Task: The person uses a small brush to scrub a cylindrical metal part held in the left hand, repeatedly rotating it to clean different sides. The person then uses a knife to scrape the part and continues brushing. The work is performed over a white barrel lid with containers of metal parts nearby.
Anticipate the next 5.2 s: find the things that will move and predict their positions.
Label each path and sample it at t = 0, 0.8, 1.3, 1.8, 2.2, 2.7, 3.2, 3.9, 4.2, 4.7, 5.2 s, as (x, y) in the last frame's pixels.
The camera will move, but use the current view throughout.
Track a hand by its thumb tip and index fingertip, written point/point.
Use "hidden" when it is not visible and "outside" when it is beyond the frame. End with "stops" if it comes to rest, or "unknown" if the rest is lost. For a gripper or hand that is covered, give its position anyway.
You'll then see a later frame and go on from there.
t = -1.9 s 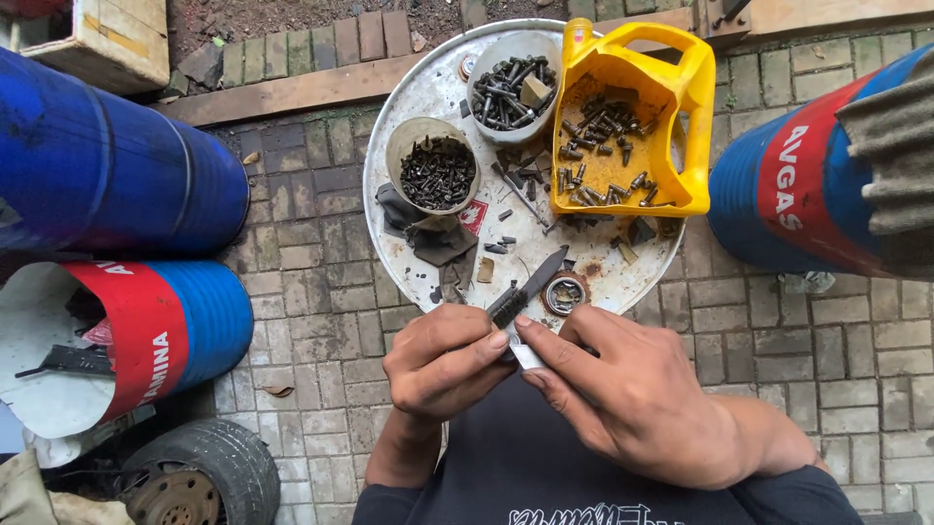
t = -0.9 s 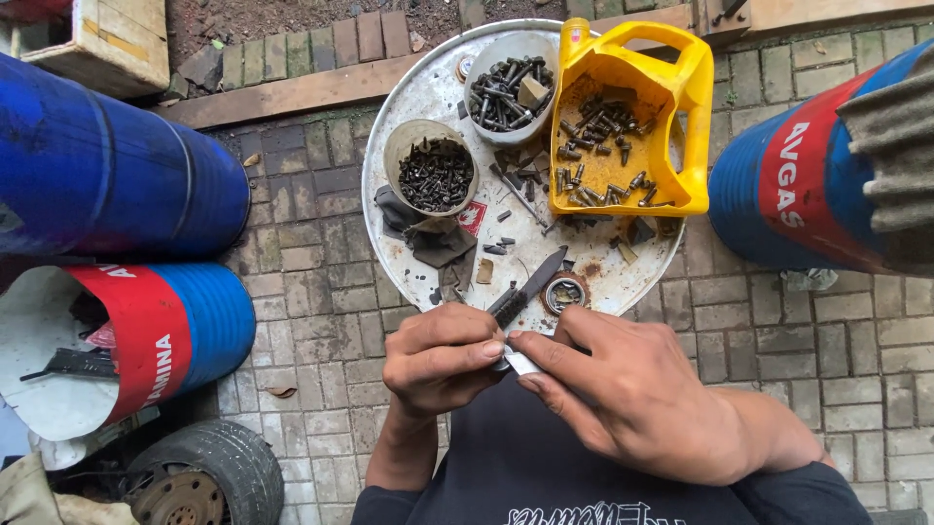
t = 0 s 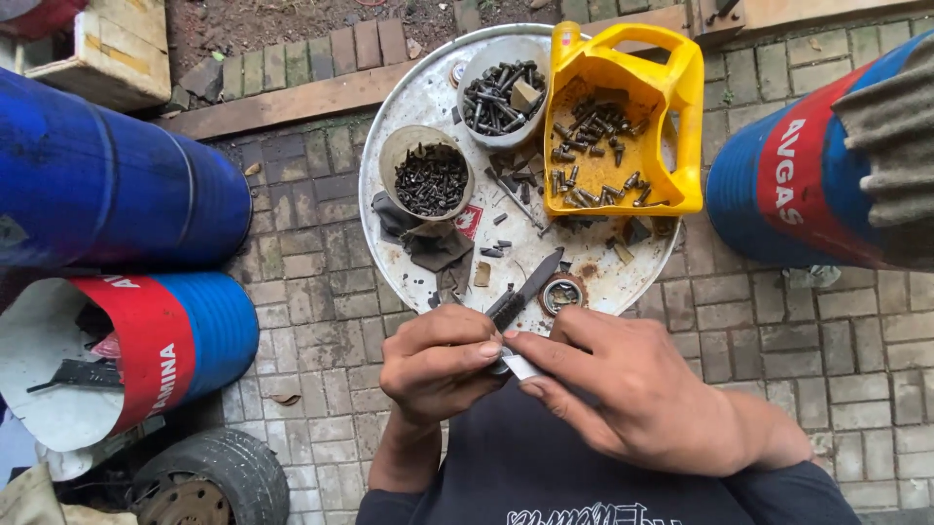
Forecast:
right hand: (531, 382)/(509, 336) (518, 384)/(509, 348) (540, 391)/(511, 344) (532, 395)/(505, 350) (524, 389)/(518, 360) (544, 393)/(521, 353) (534, 379)/(518, 336) (529, 373)/(521, 332) (528, 375)/(517, 334) (526, 376)/(515, 334) (526, 384)/(522, 353)

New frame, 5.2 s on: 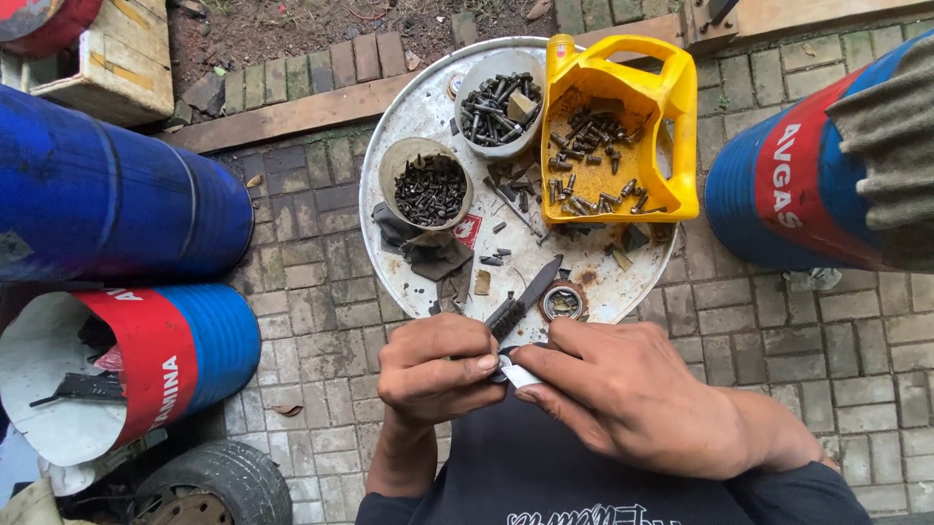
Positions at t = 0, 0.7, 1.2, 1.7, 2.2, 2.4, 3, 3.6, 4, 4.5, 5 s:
small flanged cylindrical metal part: (499, 369) (492, 429) (499, 364) (505, 366) (505, 365) (504, 367) (488, 364) (510, 379) stops
small folded piece of sandpaper: (520, 376) (541, 318) (528, 381) (525, 374) (523, 369) (521, 370) (528, 350) (537, 376) stops
left hand: (509, 384)/(489, 362) (506, 435)/(489, 429) (516, 372)/(491, 351) (520, 365)/(498, 352) (520, 370)/(498, 351) (516, 377)/(493, 359) (514, 386)/(484, 344) (523, 413)/(507, 355) (518, 417)/(509, 360) stops
right hand: (525, 392)/(521, 362) (554, 325)/(546, 311) (536, 398)/(519, 359) (535, 391)/(515, 344) (534, 386)/(515, 342) (531, 385)/(516, 345) (548, 358)/(513, 328) (537, 383)/(540, 381) (539, 388)/(553, 389) (540, 387)/(559, 390) (543, 388)/(564, 394)

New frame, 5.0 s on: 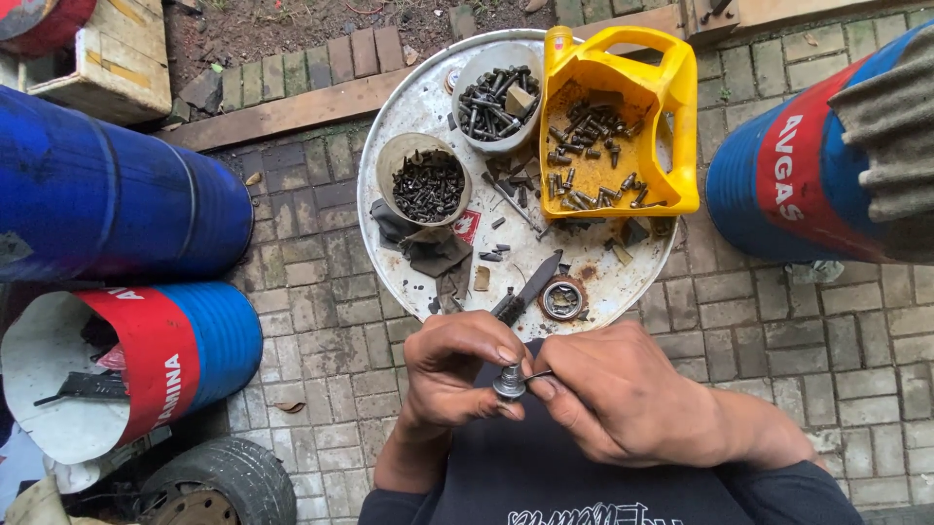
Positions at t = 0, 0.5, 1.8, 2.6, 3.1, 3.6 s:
right hand: (540, 385)/(562, 391) (535, 399)/(534, 409) (535, 392)/(545, 400) (539, 391)/(558, 396) (543, 388)/(559, 393) (537, 374)/(540, 368)

